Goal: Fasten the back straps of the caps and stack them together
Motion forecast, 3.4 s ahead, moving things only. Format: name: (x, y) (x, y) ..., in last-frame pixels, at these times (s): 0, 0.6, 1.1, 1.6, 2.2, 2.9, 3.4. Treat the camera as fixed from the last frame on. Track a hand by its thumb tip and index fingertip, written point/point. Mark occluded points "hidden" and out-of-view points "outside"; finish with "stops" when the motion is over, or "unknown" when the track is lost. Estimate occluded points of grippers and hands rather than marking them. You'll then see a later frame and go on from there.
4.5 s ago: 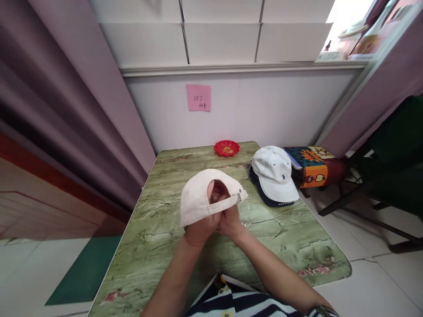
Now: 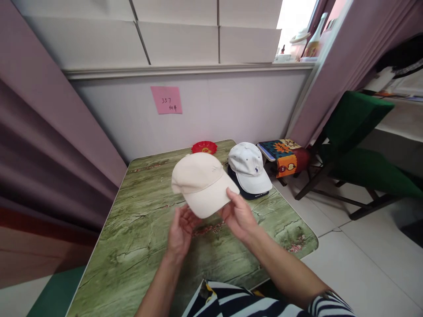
cream baseball cap: (203, 183) (243, 134) (252, 153) (247, 139) (250, 162) (249, 164) (248, 165)
left hand: (179, 208)/(190, 203) (198, 226)/(200, 223) (198, 226)/(200, 223) (198, 227)/(200, 224) stops
right hand: (226, 188)/(223, 182) (267, 141)/(263, 138) (275, 162)/(272, 158) (270, 148)/(265, 144) (272, 175)/(270, 172) unknown

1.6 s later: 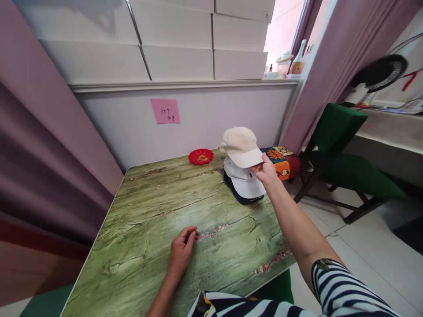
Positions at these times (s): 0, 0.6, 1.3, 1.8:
cream baseball cap: (241, 146) (245, 168) (244, 170) (244, 171)
right hand: (263, 154)/(258, 151) (266, 180)/(265, 177) unknown

